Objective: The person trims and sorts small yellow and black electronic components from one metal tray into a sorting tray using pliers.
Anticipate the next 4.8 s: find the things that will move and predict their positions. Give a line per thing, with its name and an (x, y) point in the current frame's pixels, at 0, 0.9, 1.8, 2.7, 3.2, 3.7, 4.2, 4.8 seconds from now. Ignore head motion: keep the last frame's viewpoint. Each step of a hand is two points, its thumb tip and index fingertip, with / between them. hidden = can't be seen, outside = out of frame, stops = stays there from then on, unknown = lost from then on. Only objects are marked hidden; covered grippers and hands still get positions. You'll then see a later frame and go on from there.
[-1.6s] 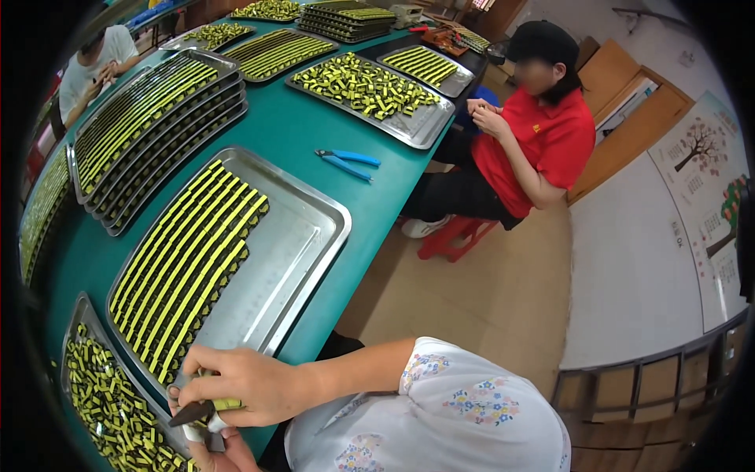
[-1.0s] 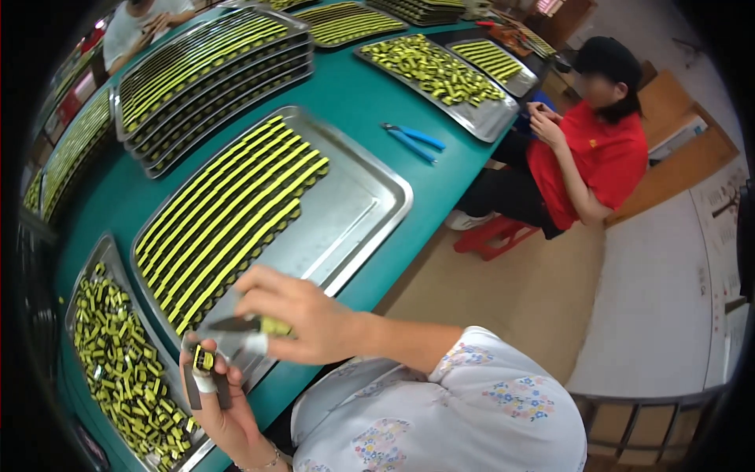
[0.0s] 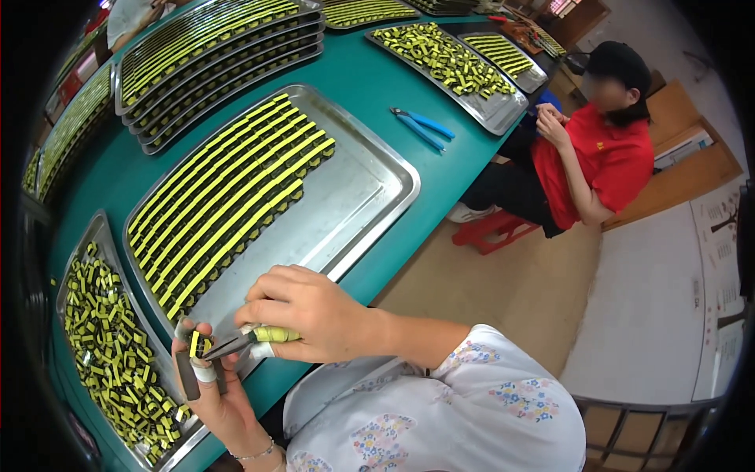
pliers with yellow-green handles: (255, 335) (270, 322) (278, 317) (280, 320) (251, 316) (260, 301) (249, 355) (253, 348)
dark square metal plate: (196, 376) (201, 378) (207, 379) (208, 378) (219, 377) (187, 382) (196, 384) (202, 387)
small yellow and black component: (201, 346) (211, 342) (217, 341) (216, 341) (229, 344) (243, 330) (223, 361) (229, 364)
left hand: (192, 356)/(180, 322) (220, 355)/(200, 323) (226, 353)/(207, 327) (225, 350)/(203, 325) (199, 349)/(206, 311) (154, 389)/(162, 334) (148, 419)/(157, 309) (170, 430)/(172, 304)
right hand: (272, 344)/(244, 320) (278, 330)/(256, 310) (278, 331)/(269, 306) (280, 331)/(274, 309) (246, 343)/(228, 323) (245, 340)/(238, 317) (237, 373)/(212, 350) (253, 362)/(226, 356)

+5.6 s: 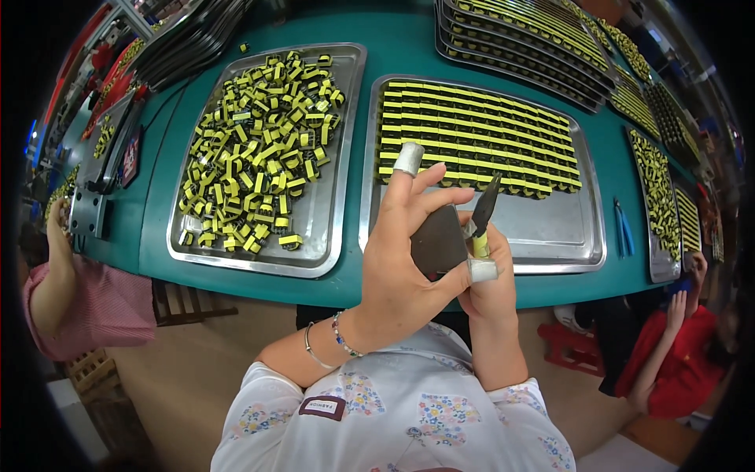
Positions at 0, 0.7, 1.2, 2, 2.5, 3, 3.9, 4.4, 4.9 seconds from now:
pliers with yellow-green handles: (480, 230) (482, 234) (484, 242) (476, 263) (492, 269) (485, 279) (476, 285) (463, 302) (460, 311)
dark square metal plate: (438, 242) (445, 244) (350, 241) (365, 268) (392, 267) (396, 278) (391, 285) (382, 310) (377, 321)
small yellow and black component: hidden hidden (447, 243) (389, 259) (428, 255) (427, 263) (423, 276) (413, 298) (406, 309)
left hand: (480, 266)/(412, 159) (491, 269)/(442, 171) (397, 227)/(385, 177) (403, 280)/(387, 224) (430, 276)/(435, 235) (406, 272)/(432, 245) (425, 298)/(434, 258) (411, 315)/(425, 283) (392, 318)/(417, 291)
right hand: (447, 249)/(443, 217) (449, 254)/(442, 220) (452, 253)/(449, 226) (463, 282)/(471, 255) (497, 282)/(499, 259) (491, 288)/(491, 266) (492, 297)/(493, 278) (489, 310)/(490, 293) (491, 316)/(491, 302)

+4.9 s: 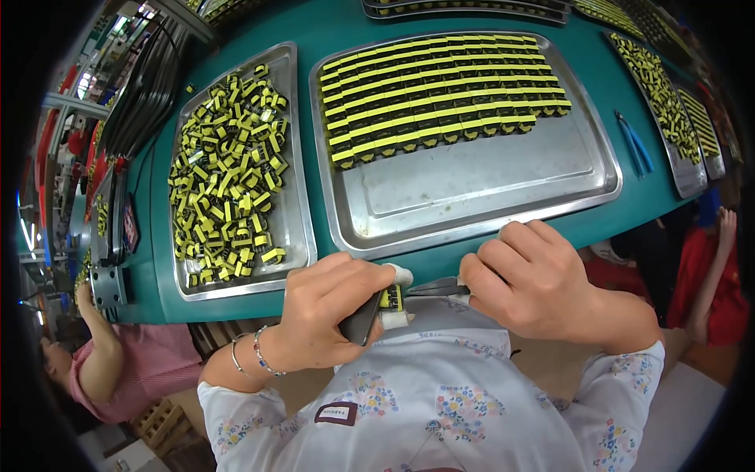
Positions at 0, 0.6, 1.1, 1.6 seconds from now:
pliers with yellow-green handles: (455, 286) (459, 286) (463, 257) (461, 246)
dark square metal plate: (361, 317) (359, 318) (345, 277) (363, 271)
small yellow and black component: (390, 297) (390, 297) (365, 244) (387, 240)
left hand: (380, 310)/(394, 276) (385, 309)/(392, 273) (340, 239)/(384, 218) (361, 235)/(398, 214)
right hand: (495, 283)/(487, 269) (502, 280)/(489, 266) (451, 272)/(459, 246) (436, 268)/(446, 238)

